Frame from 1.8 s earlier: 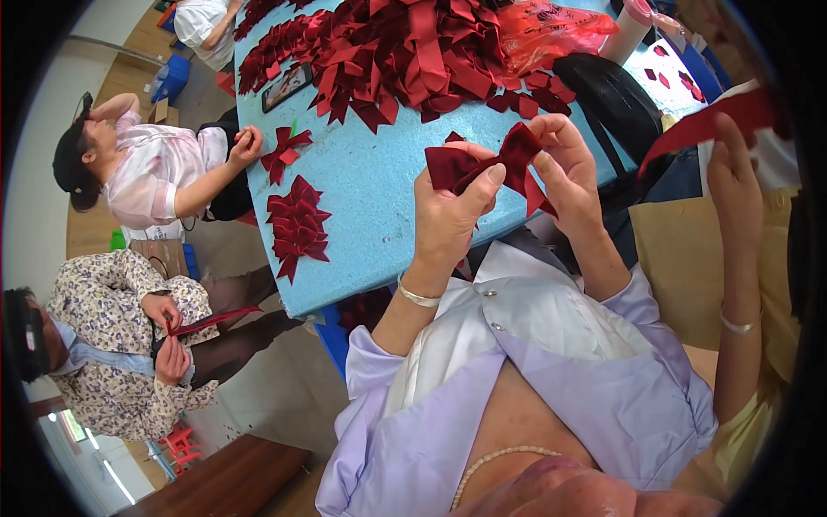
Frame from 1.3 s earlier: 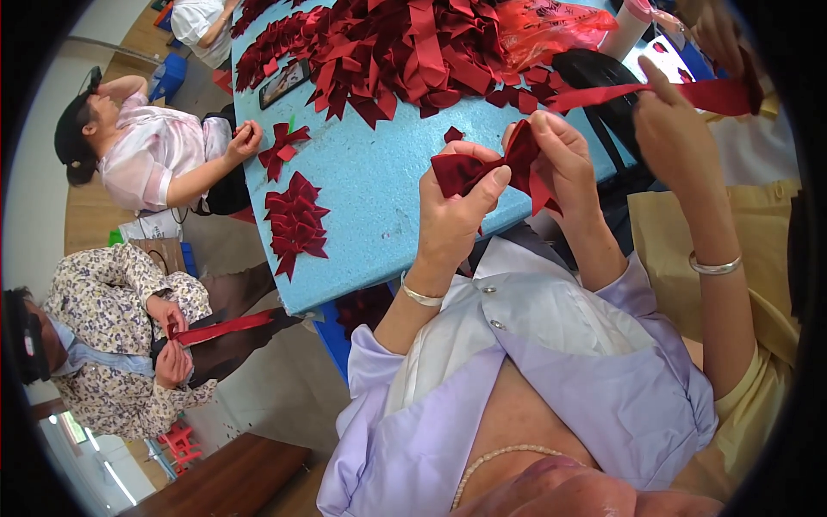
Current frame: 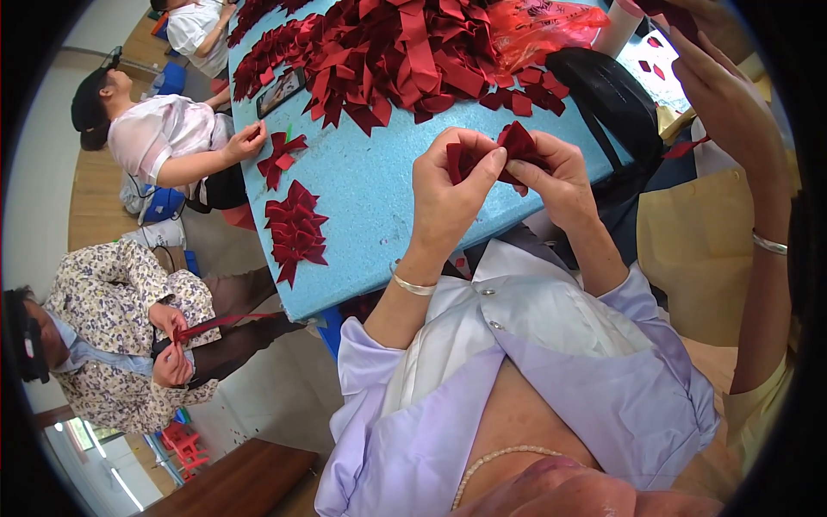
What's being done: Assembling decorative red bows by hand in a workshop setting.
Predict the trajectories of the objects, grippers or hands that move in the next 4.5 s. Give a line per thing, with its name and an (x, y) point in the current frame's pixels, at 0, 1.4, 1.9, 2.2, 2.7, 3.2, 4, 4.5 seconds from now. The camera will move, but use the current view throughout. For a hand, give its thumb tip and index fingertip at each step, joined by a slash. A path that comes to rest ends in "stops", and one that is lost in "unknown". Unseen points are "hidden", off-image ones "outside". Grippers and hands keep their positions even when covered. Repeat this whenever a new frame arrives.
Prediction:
dark red velvet ribbon bow: (499, 156) (499, 166) (502, 159) (512, 164) (531, 168) (530, 162) (545, 153) (546, 152)
left hand: (501, 154)/(494, 149) (508, 180)/(491, 157) (479, 165)/(475, 146) (483, 183)/(481, 171) (490, 189)/(494, 194) (491, 182)/(494, 184) (508, 170)/(509, 169) (512, 170)/(509, 164)
right hand: (511, 167)/(502, 152) (522, 147)/(508, 146) (524, 155)/(518, 151) (532, 167)/(538, 160) (563, 165)/(563, 162) (555, 158)/(563, 149) (560, 159)/(573, 136) (559, 156)/(571, 136)

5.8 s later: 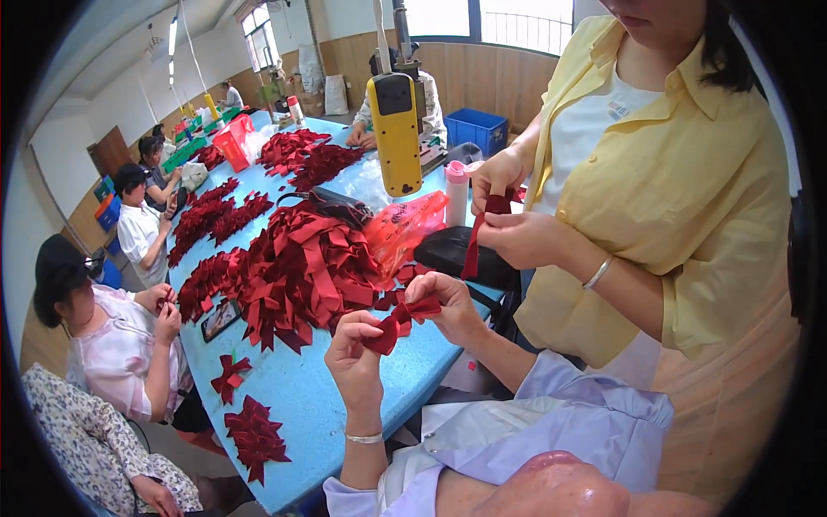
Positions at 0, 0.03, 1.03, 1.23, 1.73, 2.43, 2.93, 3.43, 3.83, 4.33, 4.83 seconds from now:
dark red velvet ribbon bow: (402, 315) (402, 316) (391, 328) (377, 339) (371, 362) (373, 363) (365, 366) (365, 368) (364, 371) stops
left hand: (388, 336)/(379, 335) (388, 336)/(379, 335) (372, 339)/(363, 334) (365, 347)/(364, 340) (368, 365)/(367, 361) (379, 370)/(370, 356) (364, 367)/(360, 366) stops
right hand: (412, 311)/(418, 300) (412, 311)/(418, 301) (411, 324)/(406, 311) (397, 332)/(389, 324) (385, 338)/(381, 352) (382, 347)/(379, 355) (391, 361)/(384, 345) (388, 359)/(374, 352) (385, 367)/(370, 358) (386, 362)/(371, 353) (384, 368)/(369, 356)

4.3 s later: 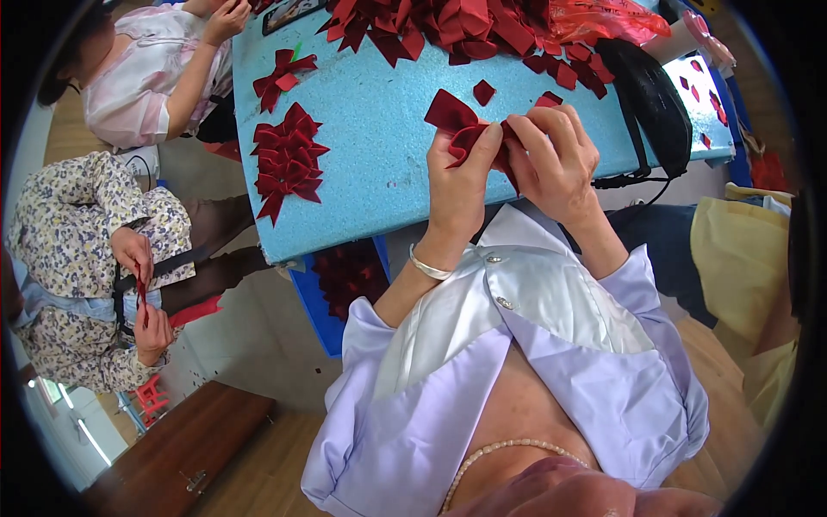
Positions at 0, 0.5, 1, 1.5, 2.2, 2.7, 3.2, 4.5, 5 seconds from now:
dark red velvet ribbon bow: (481, 132) (478, 130) (476, 132) (484, 134) (488, 138) (486, 141) (491, 141) (497, 153) (485, 137)
left hand: (492, 127)/(490, 123) (491, 123)/(488, 124) (495, 127)/(491, 127) (498, 130)/(493, 127) (499, 138)/(494, 135) (495, 141)/(490, 139) (495, 138)/(489, 132) (514, 153)/(489, 149) (446, 146)/(431, 136)
right hand: (521, 137)/(518, 117) (512, 143)/(509, 118) (520, 141)/(513, 115) (526, 141)/(523, 126) (533, 125)/(522, 110) (531, 118)/(519, 108) (522, 140)/(509, 125) (521, 132)/(515, 127) (511, 117)/(500, 118)

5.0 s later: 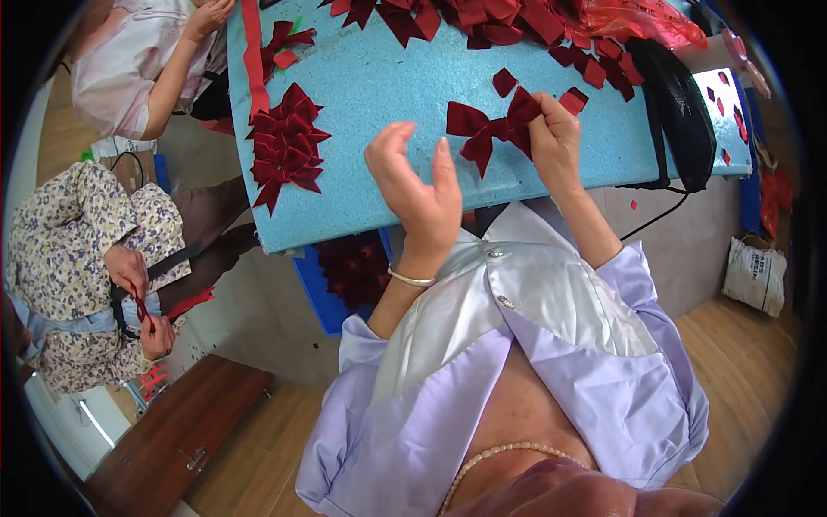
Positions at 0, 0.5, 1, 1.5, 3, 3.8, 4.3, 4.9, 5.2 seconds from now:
left hand: (455, 141)/(439, 131) (506, 162)/(502, 140) (508, 163)/(504, 142) (506, 160)/(503, 135) (512, 180)/(507, 147) (458, 157)/(456, 133) (472, 127)/(471, 119) (485, 116)/(483, 123) (463, 109)/(469, 128)
right hand: (526, 109)/(513, 109) (534, 116)/(531, 107) (533, 117)/(539, 118) (544, 159)/(534, 137) (457, 117)/(468, 108) (541, 140)/(514, 123) (539, 138)/(527, 119) (511, 114)/(504, 116) (511, 107)/(505, 125)

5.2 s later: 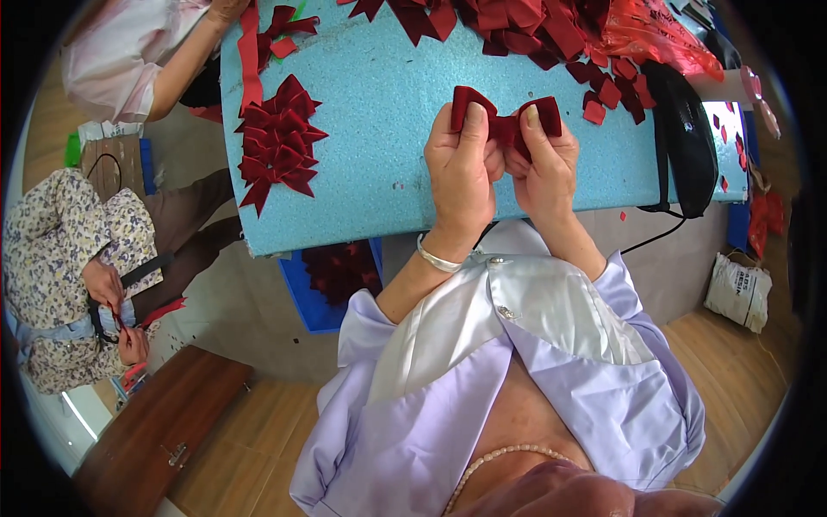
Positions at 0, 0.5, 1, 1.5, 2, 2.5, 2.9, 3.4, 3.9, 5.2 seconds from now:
dark red velvet ribbon bow: (505, 127) (496, 128) (497, 136) (502, 145) (503, 146) (493, 138) (497, 151) (501, 154) (503, 164) (520, 183)
left hand: (480, 107)/(484, 127) (423, 93)/(456, 128) (415, 91)/(450, 112) (473, 130)/(479, 129) (513, 150)/(505, 140) (509, 147)/(497, 135) (519, 169)/(505, 156) (505, 163)/(496, 146) (512, 162)/(498, 147) (514, 183)/(514, 178)
right hand: (528, 110)/(520, 127) (517, 108)/(511, 120) (518, 117)/(508, 123) (561, 111)/(520, 125) (542, 126)/(528, 126) (524, 126)/(517, 116) (526, 138)/(530, 141) (539, 130)/(522, 129) (533, 146)/(520, 137) (554, 191)/(563, 180)

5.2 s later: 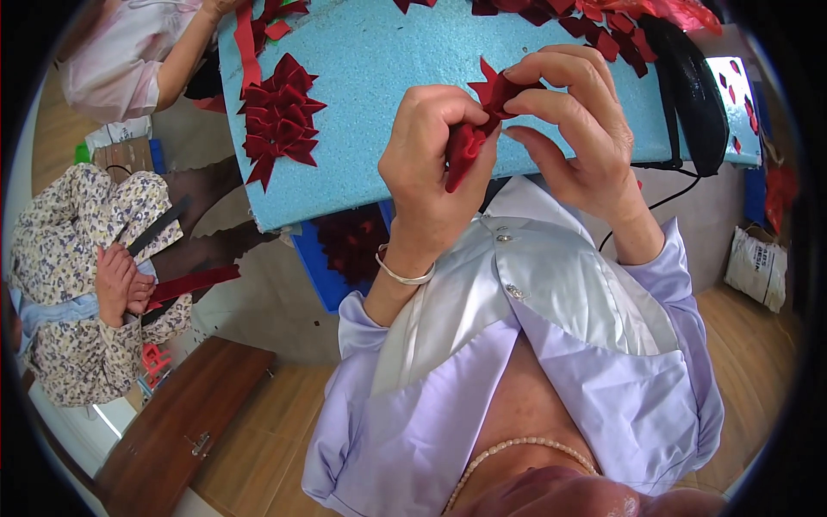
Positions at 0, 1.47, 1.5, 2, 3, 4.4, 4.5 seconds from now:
dark red velvet ribbon bow: (485, 116) (497, 140) (497, 139) (485, 141) (500, 154) (518, 163) (515, 169)
left hand: (486, 123)/(475, 110) (495, 144)/(492, 131) (496, 143)/(492, 131) (506, 148)/(491, 131) (500, 166)/(493, 143) (500, 153)/(499, 143) (501, 157)/(498, 147)
right hand: (524, 123)/(523, 103) (549, 136)/(532, 118) (549, 136)/(533, 117) (544, 140)/(527, 125) (563, 139)/(540, 124) (546, 140)/(532, 120) (543, 141)/(528, 121)

